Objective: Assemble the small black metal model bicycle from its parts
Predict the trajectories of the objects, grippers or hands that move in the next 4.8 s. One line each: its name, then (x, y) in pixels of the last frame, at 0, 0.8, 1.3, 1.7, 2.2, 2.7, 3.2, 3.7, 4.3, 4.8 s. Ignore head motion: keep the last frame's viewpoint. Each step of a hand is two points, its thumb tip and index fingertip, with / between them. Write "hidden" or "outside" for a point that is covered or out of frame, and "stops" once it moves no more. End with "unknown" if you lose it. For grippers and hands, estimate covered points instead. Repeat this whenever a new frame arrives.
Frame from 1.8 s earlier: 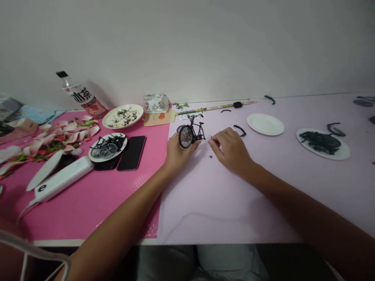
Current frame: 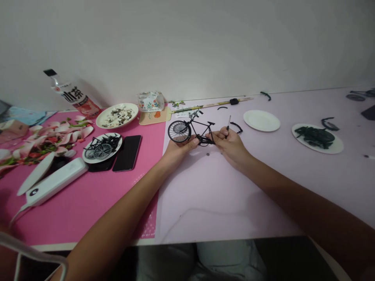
black model bicycle frame with front wheel: (192, 130) (191, 131) (191, 132) (191, 132) (191, 130) (193, 127) (200, 127) (194, 132) (196, 129) (197, 130)
small black-handled screwdriver: (228, 126) (229, 125) (229, 126) (229, 126) (229, 126) (230, 125) (232, 125) (212, 138) stops
left hand: (200, 140)/(198, 137) (199, 140)/(198, 138) (199, 141)/(197, 139) (199, 142)/(198, 139) (198, 141)/(198, 137) (199, 144)/(197, 137) (207, 144)/(202, 138) (201, 140)/(199, 139) stops
right hand: (210, 135)/(225, 136) (210, 134)/(226, 135) (210, 134)/(226, 135) (209, 135)/(225, 135) (211, 135)/(226, 136) (212, 135)/(227, 136) (208, 135)/(228, 137) (207, 142)/(215, 150) (208, 138)/(215, 147) (208, 139)/(215, 147)

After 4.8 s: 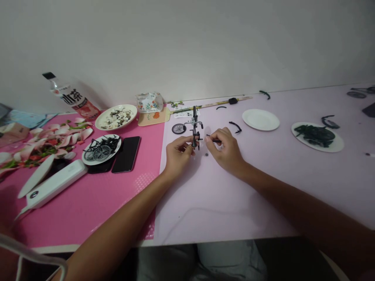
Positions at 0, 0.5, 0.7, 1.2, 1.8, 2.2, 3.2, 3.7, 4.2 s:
black model bicycle frame with front wheel: (195, 130) (194, 130) (195, 130) (195, 131) (194, 131) (193, 130) (189, 131) (184, 131) (185, 131)
small black-handled screwdriver: (211, 138) (207, 139) (209, 141) (208, 141) (206, 140) (205, 140) (213, 134) (227, 129) hidden
left hand: (199, 142)/(198, 138) (198, 142)/(198, 138) (198, 142)/(198, 138) (197, 142)/(198, 138) (192, 144)/(197, 138) (193, 143)/(197, 138) (194, 140)/(194, 136) (192, 137)/(191, 136) (194, 138)/(191, 137)
right hand: (206, 139)/(213, 147) (207, 136)/(216, 151) (205, 137)/(217, 151) (203, 141)/(210, 148) (205, 139)/(211, 149) (207, 139)/(207, 145) (209, 133)/(209, 136) (222, 128)/(224, 131) (212, 135)/(213, 136)

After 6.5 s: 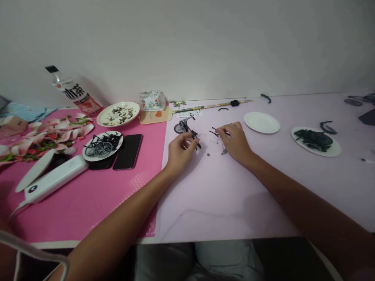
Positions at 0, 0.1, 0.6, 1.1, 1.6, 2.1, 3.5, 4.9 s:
black U-shaped bicycle stand: (214, 132) (214, 132) (204, 145) stops
left hand: (198, 139)/(194, 135) (198, 139)/(193, 135) (196, 137)/(191, 133) (196, 139)/(192, 135) (199, 140)/(194, 137) (200, 142)/(196, 137) (201, 145)/(199, 143) (188, 141)/(191, 136)
right hand: (218, 130)/(216, 136) (217, 130)/(215, 136) (212, 138)/(206, 135) (229, 125)/(223, 129) (222, 154)/(225, 153) (206, 142)/(202, 142) (204, 144)/(202, 147) (239, 120)/(235, 122)

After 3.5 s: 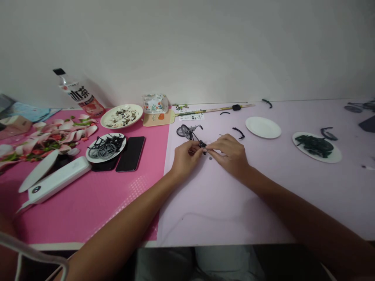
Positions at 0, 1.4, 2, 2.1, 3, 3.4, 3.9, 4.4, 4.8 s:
curved black mudguard: (240, 131) (240, 131) (236, 131) (235, 127) (216, 142) (216, 143) (215, 143) (212, 147) (210, 148)
left hand: (203, 149)/(201, 146) (191, 144)/(194, 140) (191, 145)/(195, 140) (191, 145)/(195, 140) (193, 137)/(191, 136) (195, 135)/(191, 136) (196, 136)/(192, 136) (200, 143)/(199, 143) (202, 144)/(200, 145)
right hand: (207, 148)/(205, 151) (241, 125)/(237, 126) (237, 132)/(237, 134) (237, 130)/(235, 131) (215, 145)/(210, 144) (213, 146)/(210, 146) (215, 144)/(210, 144) (212, 148)/(207, 151) (211, 149)/(205, 152)

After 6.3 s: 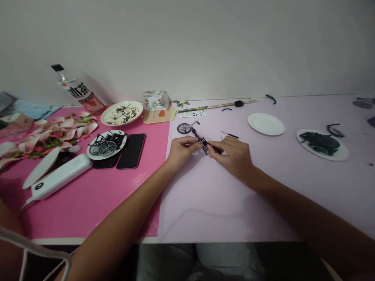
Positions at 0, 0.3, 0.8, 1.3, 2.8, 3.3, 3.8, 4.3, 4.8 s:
black model bicycle frame with front wheel: (196, 133) (195, 133) (195, 134) (197, 134) (204, 130) (205, 131) (202, 132) stops
small black-handled screwdriver: (230, 134) (230, 134) (230, 134) (230, 134) (230, 134) (230, 133) (229, 132) (211, 142) (212, 142)
curved black mudguard: (214, 148) (213, 149) (211, 150) (208, 149) (197, 152) (195, 152) hidden hidden hidden
left hand: (207, 144)/(202, 142) (206, 144)/(201, 143) (206, 145)/(201, 144) (204, 143)/(201, 139) (205, 143)/(203, 135) (201, 140)/(202, 134) stops
right hand: (210, 146)/(206, 148) (208, 147)/(206, 149) (206, 150)/(204, 150) (203, 153)/(202, 143) (206, 155)/(198, 140) (219, 137)/(213, 135) (227, 130)/(229, 135) (211, 143)/(209, 144) (211, 143)/(209, 143)

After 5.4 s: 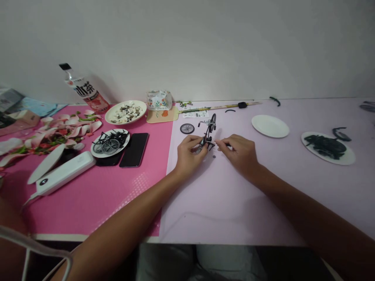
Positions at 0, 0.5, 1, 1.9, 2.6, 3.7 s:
black model bicycle frame with front wheel: (208, 133) (206, 131) (208, 131) (208, 131) (200, 127) (211, 127)
small black-handled screwdriver: (223, 144) (217, 144) (218, 144) (217, 144) (232, 136) hidden
curved black mudguard: hidden hidden hidden hidden (192, 147) (204, 151)
left hand: (207, 145)/(210, 141) (205, 144)/(208, 138) (206, 144)/(209, 138) (206, 144)/(210, 139) (195, 134)/(194, 132) (212, 145)/(210, 140)
right hand: (216, 142)/(220, 149) (215, 146)/(216, 144) (215, 147)/(219, 145) (214, 144)/(220, 149) (228, 133)/(232, 137) (218, 137)/(220, 136)

